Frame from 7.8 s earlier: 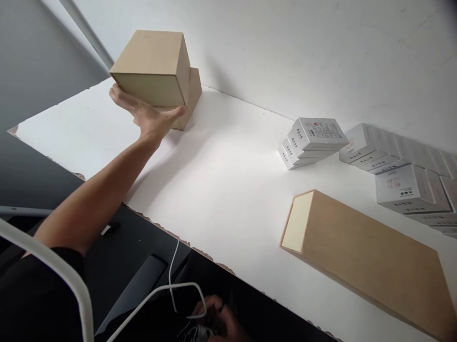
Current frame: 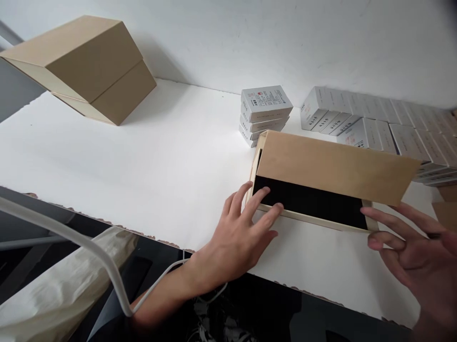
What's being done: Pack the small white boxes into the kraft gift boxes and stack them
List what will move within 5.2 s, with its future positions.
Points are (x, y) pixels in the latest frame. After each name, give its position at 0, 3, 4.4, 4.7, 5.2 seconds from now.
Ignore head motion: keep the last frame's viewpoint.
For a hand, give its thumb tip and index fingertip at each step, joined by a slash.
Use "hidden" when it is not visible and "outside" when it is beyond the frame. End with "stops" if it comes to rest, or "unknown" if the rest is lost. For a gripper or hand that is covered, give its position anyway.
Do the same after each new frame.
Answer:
kraft gift box: (325, 185) (311, 196) (310, 179) (313, 177) (316, 185)
right hand: (431, 220)/(385, 206) (325, 224)/(364, 195) unknown

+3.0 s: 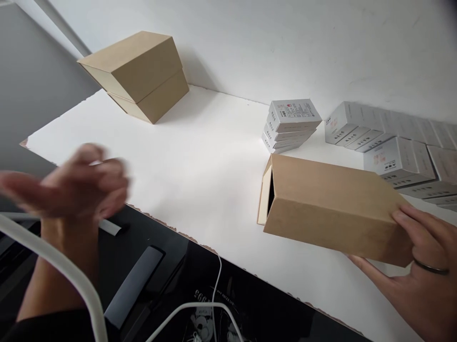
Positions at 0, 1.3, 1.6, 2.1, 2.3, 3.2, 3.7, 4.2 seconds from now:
kraft gift box: (332, 209) (335, 191) (338, 190) (340, 198) (335, 198) (328, 204) stops

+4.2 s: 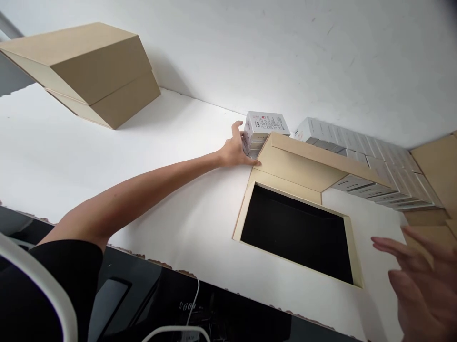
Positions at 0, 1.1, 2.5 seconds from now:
kraft gift box: (300, 214) (300, 214) (285, 206)
stack of small white boxes: (263, 131) (214, 147) (206, 148)
left hand: (262, 161)/(244, 126) (208, 173)/(185, 124) (208, 173)/(180, 147)

